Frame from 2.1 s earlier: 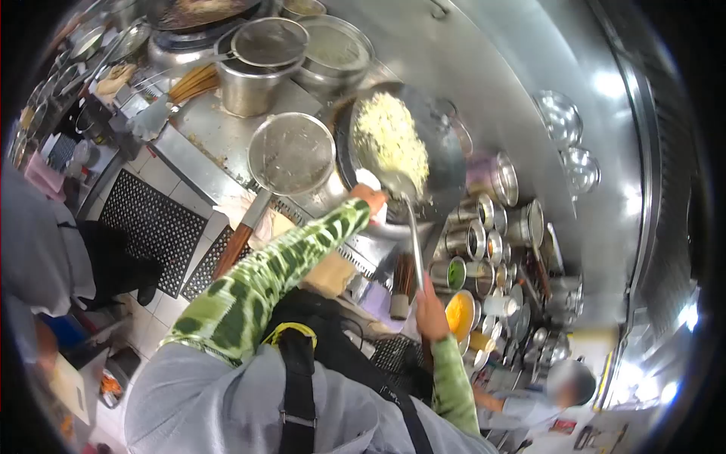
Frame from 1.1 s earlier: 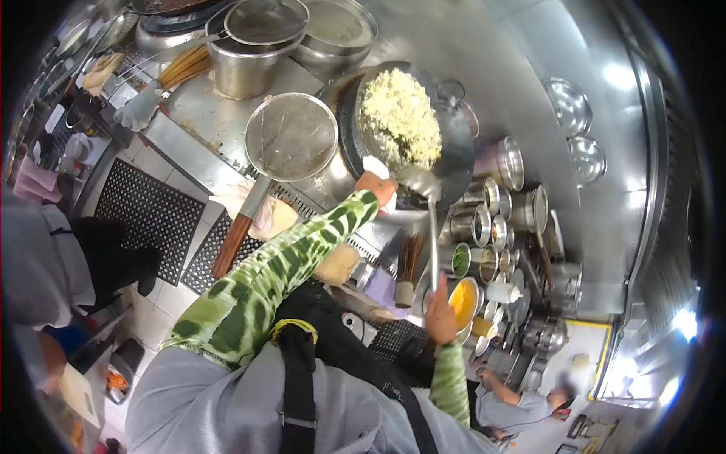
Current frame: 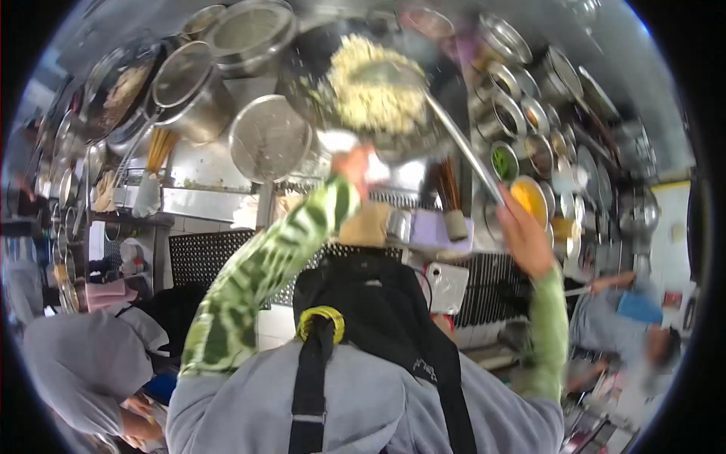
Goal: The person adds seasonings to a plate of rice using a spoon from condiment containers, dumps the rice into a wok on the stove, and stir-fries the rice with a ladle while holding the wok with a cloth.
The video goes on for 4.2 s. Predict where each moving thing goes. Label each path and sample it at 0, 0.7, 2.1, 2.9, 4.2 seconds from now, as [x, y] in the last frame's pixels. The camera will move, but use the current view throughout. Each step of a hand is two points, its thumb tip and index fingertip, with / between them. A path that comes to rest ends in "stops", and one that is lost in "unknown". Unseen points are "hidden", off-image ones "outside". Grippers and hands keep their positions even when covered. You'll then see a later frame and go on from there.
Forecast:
black wok with fried rice: [372, 91] [358, 95] [365, 66] [364, 67] [361, 93]
metal ladle with wooden handle: [456, 133] [472, 170] [410, 3] [392, 34] [409, 69]
white cloth: [354, 153] [353, 167] [351, 129] [358, 132] [355, 141]
left hand: [370, 147]/[374, 148] [375, 164]/[374, 168] [367, 121]/[368, 123] [376, 115]/[378, 119] [371, 137]/[374, 144]
right hand: [505, 214]/[503, 187] [537, 229]/[527, 210] outside outside/[393, 0] outside

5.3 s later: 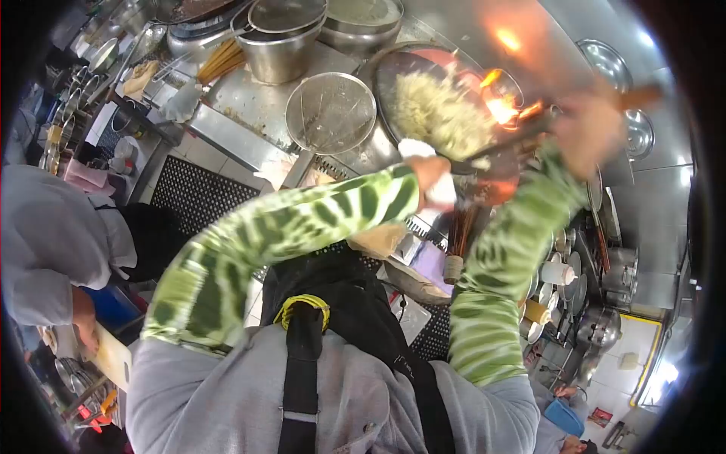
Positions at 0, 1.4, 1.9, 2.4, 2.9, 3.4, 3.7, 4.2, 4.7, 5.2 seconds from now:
metal ladle with wooden handle: [531, 133] [532, 95] [537, 107] [498, 101] [510, 70] [504, 107] [478, 116] [514, 102] [476, 170] [453, 201]
white cloth: [429, 173] [422, 151] [419, 149] [420, 150] [420, 151] [418, 161] [409, 169] [391, 198] [382, 195] [411, 194]
left hand: [437, 178]/[435, 179] [436, 152]/[435, 159] [434, 150]/[425, 160] [436, 153]/[429, 162] [433, 153]/[431, 159] [432, 164]/[428, 160] [419, 167]/[419, 172] [406, 196]/[408, 199] [403, 196]/[403, 197] [409, 157]/[433, 183]
right hand: [577, 86]/[579, 80] [543, 52]/[542, 58] [575, 57]/[570, 49] [526, 64]/[529, 77] [544, 39]/[543, 44] [568, 77]/[570, 80] [575, 79]/[563, 86] [577, 84]/[574, 89] [468, 221]/[457, 210] [398, 295]/[402, 288]

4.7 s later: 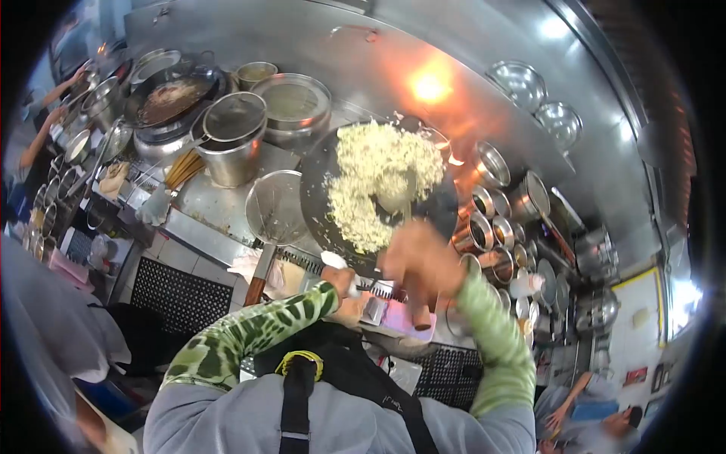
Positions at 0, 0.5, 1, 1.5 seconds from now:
black wok with fried rice: [379, 193] [384, 179] stops
metal ladle with wooden handle: [406, 227] [399, 259] stops
white cloth: [338, 269] [358, 262] [318, 292] [304, 319]
left hand: [355, 266]/[357, 267] [349, 233]/[375, 248] [320, 278]/[328, 286] [316, 322]/[304, 311]
right hand: [401, 268]/[389, 263] [379, 354]/[381, 347] [356, 344]/[360, 342] [328, 338]/[322, 324]

